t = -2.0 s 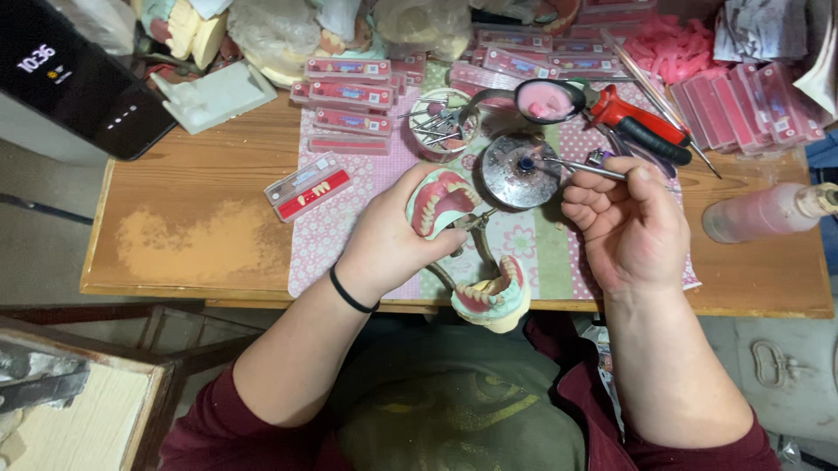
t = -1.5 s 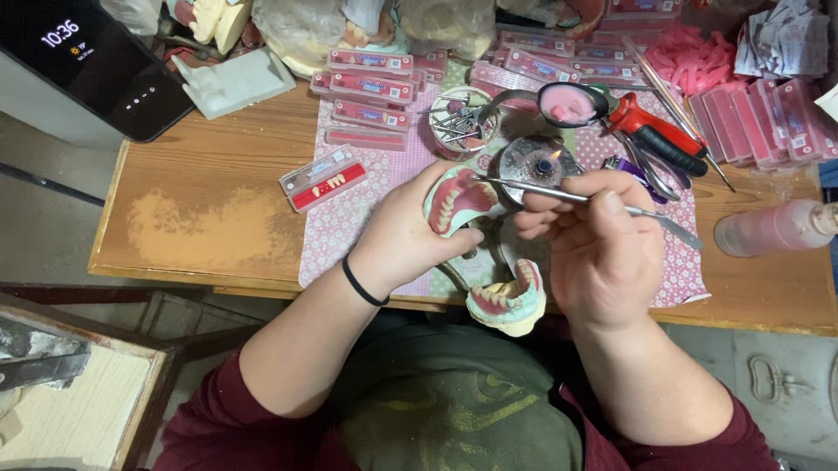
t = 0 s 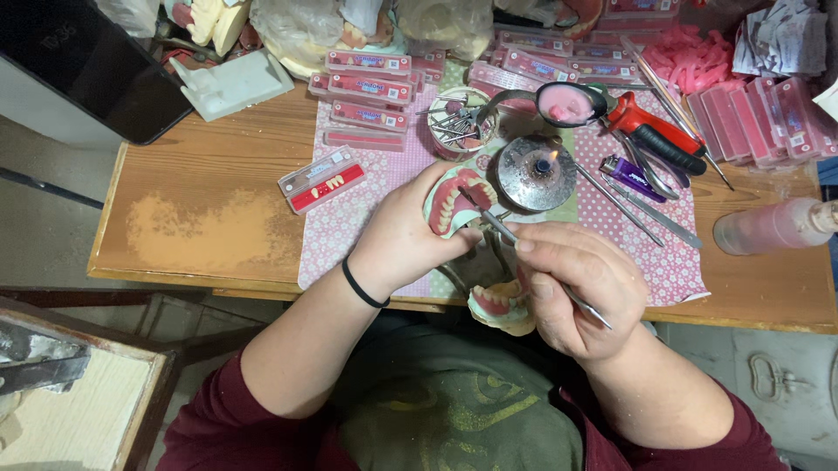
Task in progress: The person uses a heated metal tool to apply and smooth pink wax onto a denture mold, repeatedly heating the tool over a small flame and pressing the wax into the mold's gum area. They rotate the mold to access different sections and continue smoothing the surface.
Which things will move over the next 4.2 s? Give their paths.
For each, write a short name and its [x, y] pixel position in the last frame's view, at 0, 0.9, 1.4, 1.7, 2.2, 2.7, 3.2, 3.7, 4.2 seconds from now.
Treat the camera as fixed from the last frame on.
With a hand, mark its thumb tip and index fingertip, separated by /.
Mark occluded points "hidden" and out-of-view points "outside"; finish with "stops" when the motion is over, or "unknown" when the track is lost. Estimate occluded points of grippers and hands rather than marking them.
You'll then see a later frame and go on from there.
metal wax carving tool: [534, 258] [556, 227] [546, 244] [548, 255] [545, 252] [685, 149] [689, 158] [690, 162] [672, 172]
left hand: [475, 235]/[471, 177] [469, 231]/[472, 179] [474, 230]/[472, 180] [476, 230]/[472, 177] [473, 231]/[467, 176] [470, 222]/[459, 169] [466, 217]/[462, 163] stops
right hand: [541, 276]/[523, 252] [572, 244]/[550, 220] [548, 256]/[524, 232] [544, 270]/[526, 238] [550, 274]/[530, 240] [701, 149]/[688, 135] [696, 157]/[688, 143] [688, 160]/[678, 145] [660, 241]/[671, 165]

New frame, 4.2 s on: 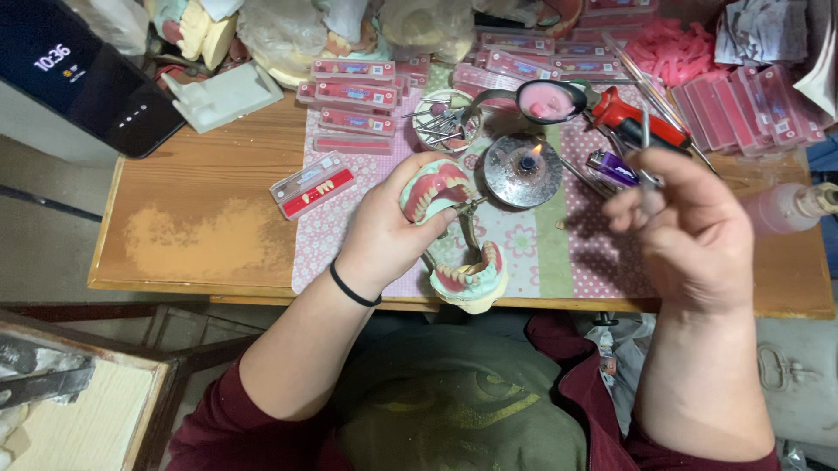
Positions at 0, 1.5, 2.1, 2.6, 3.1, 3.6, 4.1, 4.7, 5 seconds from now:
metal wax carving tool: [647, 164] [565, 196] stops
small artificial tooth: [559, 225] [572, 222] [573, 211] [574, 214] [540, 247] [551, 226] [557, 209] [551, 218] [552, 217]
left hand: [450, 218]/[444, 163] [454, 217]/[451, 165] [453, 223]/[444, 163] [446, 226]/[423, 179] [531, 233]/[544, 231] [496, 220]/[501, 186] [468, 224]/[447, 155] [467, 218]/[453, 171] [467, 224]/[449, 176]
right hand: [641, 232]/[648, 158] [589, 218]/[582, 216] [586, 212]/[582, 201] [573, 219]/[610, 208] [534, 246]/[580, 235] [549, 233]/[563, 189] [561, 212]/[564, 205] [556, 224]/[570, 213] [560, 221]/[571, 212]

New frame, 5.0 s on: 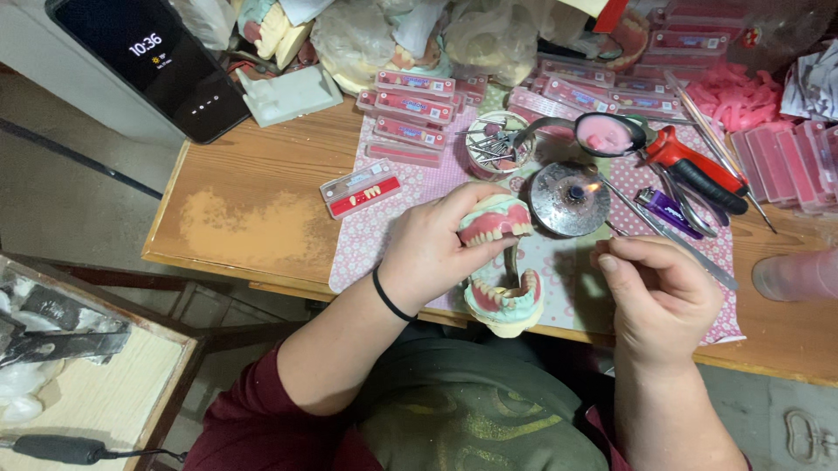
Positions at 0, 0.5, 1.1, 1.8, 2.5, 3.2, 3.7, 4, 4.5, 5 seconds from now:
small artificial tooth: [601, 250] [601, 249] [599, 250] [599, 251] [543, 239] [510, 241] [506, 239] [505, 238] hidden hidden
left hand: [512, 245]/[498, 195] [507, 245]/[493, 196] [503, 241]/[494, 196] [504, 243]/[495, 194] [493, 247]/[500, 197] stops
right hand: [605, 254]/[619, 246] [603, 253]/[618, 248] [601, 254]/[616, 247] [600, 253]/[612, 247] [550, 265]/[551, 259] [512, 254]/[514, 254] [509, 247]/[511, 250] [508, 246]/[510, 249] [499, 240]/[505, 224] [495, 239]/[499, 227]

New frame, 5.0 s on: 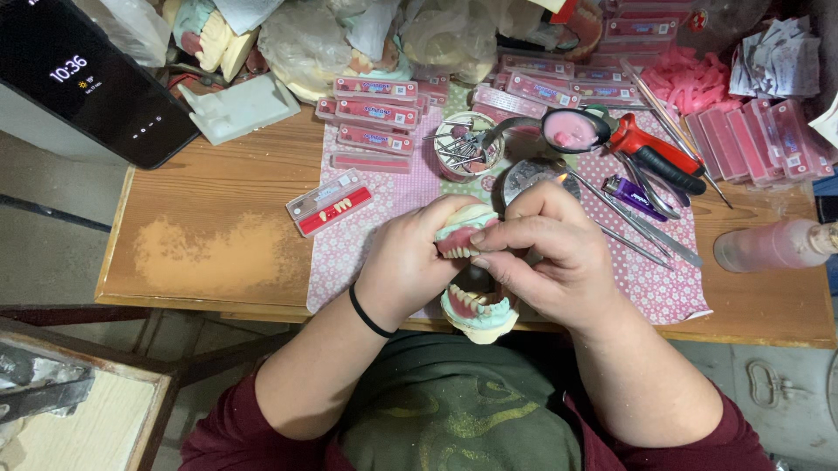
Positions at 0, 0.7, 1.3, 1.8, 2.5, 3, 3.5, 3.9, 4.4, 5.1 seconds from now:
right hand: [475, 250]/[479, 239] [474, 250]/[477, 241] [476, 249]/[482, 241] [474, 245]/[478, 240] [478, 250]/[486, 230] [482, 250]/[507, 226] [476, 246]/[483, 250] [478, 239]/[480, 253] [481, 235]/[480, 254] [475, 248]/[491, 227]

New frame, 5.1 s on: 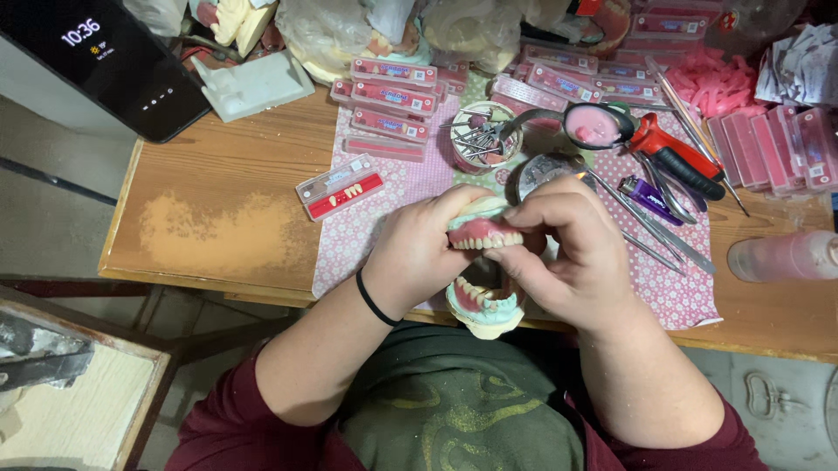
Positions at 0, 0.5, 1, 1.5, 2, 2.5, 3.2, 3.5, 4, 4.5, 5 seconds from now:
denture mold on hinged articulator: [484, 266] [484, 266] [483, 265] [483, 265] [483, 266] [482, 266] [483, 266] [482, 266] [487, 265] [490, 271] [496, 278]
left hand: [482, 246]/[490, 197] [481, 243]/[490, 199] [480, 243]/[489, 201] [478, 240]/[489, 200] [478, 242]/[488, 200] [481, 244]/[490, 199] [480, 244]/[490, 200] [479, 243]/[489, 201] [492, 256]/[494, 184] [468, 257]/[489, 210] [473, 273]/[496, 228]
right hand: [491, 240]/[509, 219] [489, 242]/[496, 228] [488, 239]/[494, 232] [488, 238]/[492, 230] [490, 243]/[495, 224] [489, 243]/[494, 235] [490, 240]/[495, 236] [490, 240]/[495, 236] [522, 356]/[566, 200] [489, 343]/[533, 232] [496, 340]/[533, 241]

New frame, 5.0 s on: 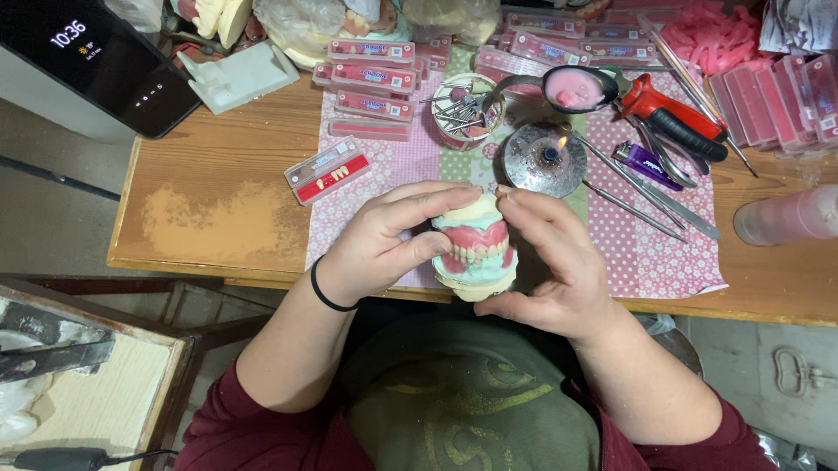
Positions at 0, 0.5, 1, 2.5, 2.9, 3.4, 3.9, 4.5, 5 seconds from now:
denture mold on hinged articulator: [474, 246] [472, 246] [469, 239] [469, 193] [465, 194] [470, 220] [466, 233] [462, 225] [461, 217]
left hand: [448, 241]/[470, 196] [448, 242]/[470, 198] [459, 252]/[474, 193] [432, 165]/[457, 130] [428, 174]/[453, 130] [440, 208]/[462, 166] [438, 222]/[464, 185] [427, 196]/[452, 159] [457, 205]/[444, 127]
right hand: [479, 310]/[509, 206] [478, 305]/[508, 210] [471, 298]/[507, 205] [480, 208]/[507, 180] [476, 237]/[502, 192] [483, 276]/[511, 229] [481, 288]/[505, 242] [476, 284]/[499, 244] [496, 251]/[518, 226]

